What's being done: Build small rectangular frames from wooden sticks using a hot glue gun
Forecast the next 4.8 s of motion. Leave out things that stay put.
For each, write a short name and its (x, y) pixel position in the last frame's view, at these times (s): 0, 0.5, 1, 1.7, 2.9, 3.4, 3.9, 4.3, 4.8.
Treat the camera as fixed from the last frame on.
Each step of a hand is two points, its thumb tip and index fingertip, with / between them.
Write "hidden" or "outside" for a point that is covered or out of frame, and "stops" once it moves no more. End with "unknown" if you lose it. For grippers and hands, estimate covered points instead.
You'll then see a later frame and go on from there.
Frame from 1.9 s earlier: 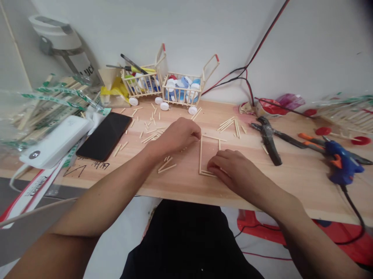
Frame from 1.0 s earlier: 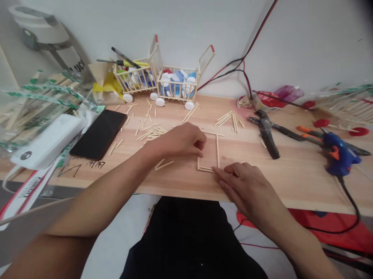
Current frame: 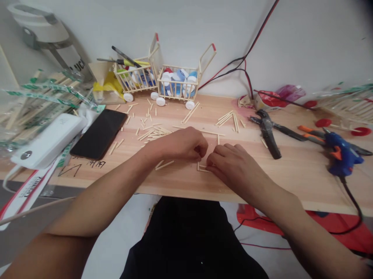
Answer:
short wooden crosspiece stick: (203, 167) (204, 165) (209, 158) (205, 144) (215, 146) (214, 142) (211, 141) stops
left hand: (199, 156)/(202, 161) (198, 157)/(202, 161) (197, 157)/(198, 156) (194, 139)/(199, 144) (208, 143)/(204, 147) (208, 139)/(204, 142) (195, 137)/(198, 139) (198, 140)/(199, 142) (197, 128)/(207, 129)
right hand: (210, 163)/(212, 167) (210, 162)/(211, 167) (216, 158)/(217, 163) (209, 144)/(211, 146) (225, 148)/(226, 152) (224, 148)/(226, 152) (225, 147)/(223, 147) (223, 146)/(218, 145) (219, 148)/(218, 145)

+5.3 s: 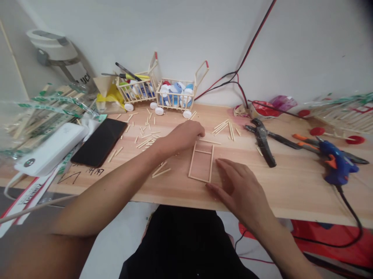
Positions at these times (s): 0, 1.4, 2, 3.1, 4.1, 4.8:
rectangular wooden stick frame: (201, 162) (202, 161) (203, 161) (211, 157) stops
long wooden stick: (208, 142) (211, 142) (210, 142) (208, 136) (213, 134) (213, 135)
right hand: (209, 182)/(216, 161) (211, 180)/(211, 161) (210, 180)/(211, 161) (229, 171)/(219, 162) (231, 168)/(222, 162) (226, 153)/(219, 148)

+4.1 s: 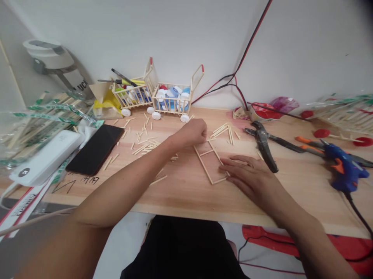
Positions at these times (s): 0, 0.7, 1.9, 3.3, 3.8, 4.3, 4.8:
short wooden crosspiece stick: (206, 153) (206, 153) (199, 146) (202, 145) (202, 145) (205, 145) hidden
left hand: (200, 139)/(203, 142) (200, 139)/(204, 142) (195, 138)/(199, 142) (190, 142)/(196, 144) (190, 141)/(197, 145) (203, 139)/(206, 141) (204, 140)/(208, 142)
right hand: (230, 175)/(220, 168) (224, 160)/(217, 154) (202, 142)/(203, 143) (215, 154)/(214, 149) stops

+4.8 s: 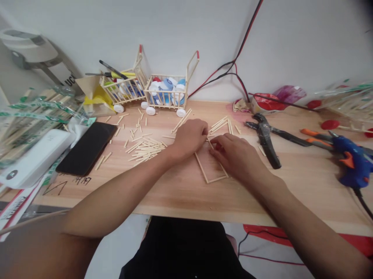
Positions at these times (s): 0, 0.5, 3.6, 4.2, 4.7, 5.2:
rectangular wooden stick frame: (210, 160) (210, 161) (206, 154) (206, 154) (206, 154) (199, 149)
long wooden stick: (210, 137) hidden (202, 140) stops
blue hot glue gun: (352, 160) (352, 160) outside (261, 125) (251, 131) (247, 130)
left hand: (201, 135)/(205, 138) (202, 135)/(205, 138) outside (234, 191)/(229, 183) (229, 183)/(226, 181) (214, 164)/(218, 168)
right hand: (212, 148)/(213, 146) (212, 149)/(214, 147) (351, 135)/(331, 136) (269, 129)/(251, 131) (251, 134)/(243, 144) (253, 130)/(245, 143)

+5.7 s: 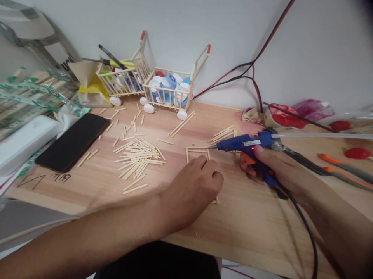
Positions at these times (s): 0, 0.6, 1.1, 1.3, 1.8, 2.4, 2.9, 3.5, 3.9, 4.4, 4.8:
rectangular wooden stick frame: (198, 157) (205, 175) (201, 170) (199, 168) (195, 163) (192, 165) stops
blue hot glue gun: (249, 147) (264, 150) (273, 155) (273, 155) (266, 160) (257, 157) stops
left hand: (211, 183)/(212, 189) (221, 169)/(211, 170) (206, 175)/(205, 174) (200, 178)/(201, 175) (201, 177)/(203, 175) (200, 180)/(211, 168) (201, 180)/(208, 164) stops
right hand: (251, 148)/(244, 163) (268, 150)/(250, 160) (281, 156)/(256, 165) (282, 155)/(255, 165) (271, 160)/(252, 170) (262, 156)/(248, 171) (263, 156)/(252, 173) (262, 156)/(253, 174) (262, 156)/(258, 176) stops

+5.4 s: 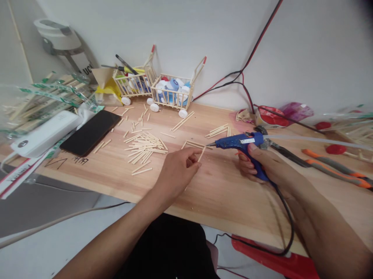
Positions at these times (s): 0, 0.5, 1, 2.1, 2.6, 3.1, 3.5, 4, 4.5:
blue hot glue gun: (245, 144) (245, 145) (245, 144) (332, 136) (361, 178) (357, 180) (358, 183) stops
right hand: (247, 144)/(246, 162) (247, 145)/(246, 163) (247, 145)/(247, 163) (361, 129)/(307, 152) outside/(344, 180) (356, 170)/(368, 186) (218, 149)/(214, 144) (212, 148)/(212, 150) (215, 147)/(213, 149)

